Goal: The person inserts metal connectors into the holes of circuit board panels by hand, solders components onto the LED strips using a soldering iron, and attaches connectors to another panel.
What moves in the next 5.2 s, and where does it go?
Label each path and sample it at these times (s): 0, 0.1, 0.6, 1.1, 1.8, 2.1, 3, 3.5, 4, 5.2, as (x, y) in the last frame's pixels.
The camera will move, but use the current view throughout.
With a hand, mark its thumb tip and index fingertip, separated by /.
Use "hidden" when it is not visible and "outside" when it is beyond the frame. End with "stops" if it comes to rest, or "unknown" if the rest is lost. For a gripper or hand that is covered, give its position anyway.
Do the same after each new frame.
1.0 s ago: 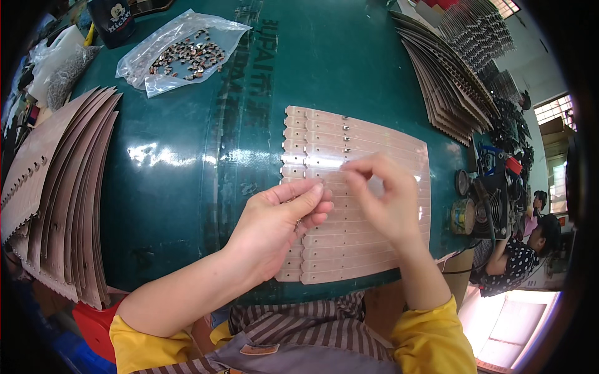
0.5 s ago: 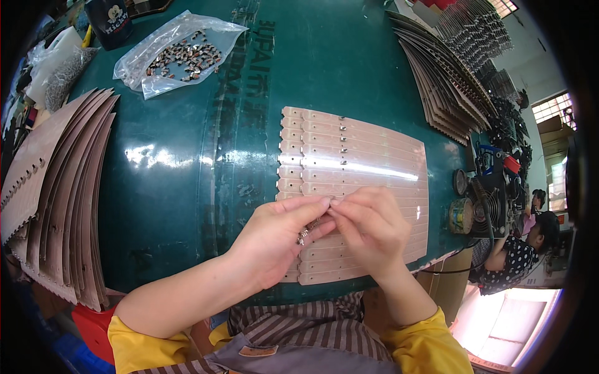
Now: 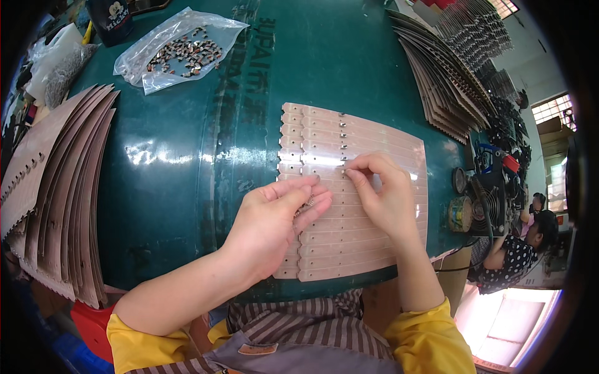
handful of metal connectors: (304, 206) (305, 205) (299, 203) (300, 209) (300, 219) (298, 213) (306, 220) (300, 210) (296, 209) (296, 207)
small metal connector: hidden hidden hidden hidden hidden hidden (326, 205) (346, 192) (344, 195) hidden
left hand: (310, 186)/(317, 183) (308, 184)/(316, 181) (303, 177)/(315, 181) (305, 180)/(319, 181) (312, 187)/(324, 187) (304, 182)/(318, 182) (312, 194)/(332, 196) (312, 186)/(321, 184) (304, 181)/(314, 178) (331, 201)/(335, 200)
right hand: (355, 172)/(356, 168) (354, 172)/(355, 167) (353, 171)/(354, 167) (353, 171)/(353, 163) (356, 188)/(355, 182) (354, 181)/(354, 178) (334, 212)/(336, 198) (357, 192)/(356, 187) (353, 196)/(353, 192) (349, 208)/(350, 200)

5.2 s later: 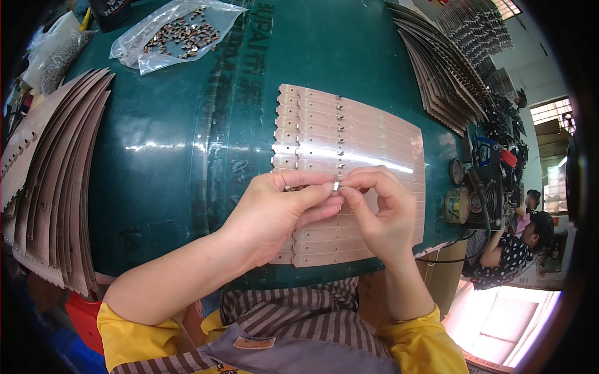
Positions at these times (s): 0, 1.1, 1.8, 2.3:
handful of metal connectors: (292, 190) (295, 179) (301, 203) hidden
left hand: (328, 183)/(332, 183) (301, 152)/(311, 156) (323, 171)/(328, 174) (331, 179)/(338, 186)

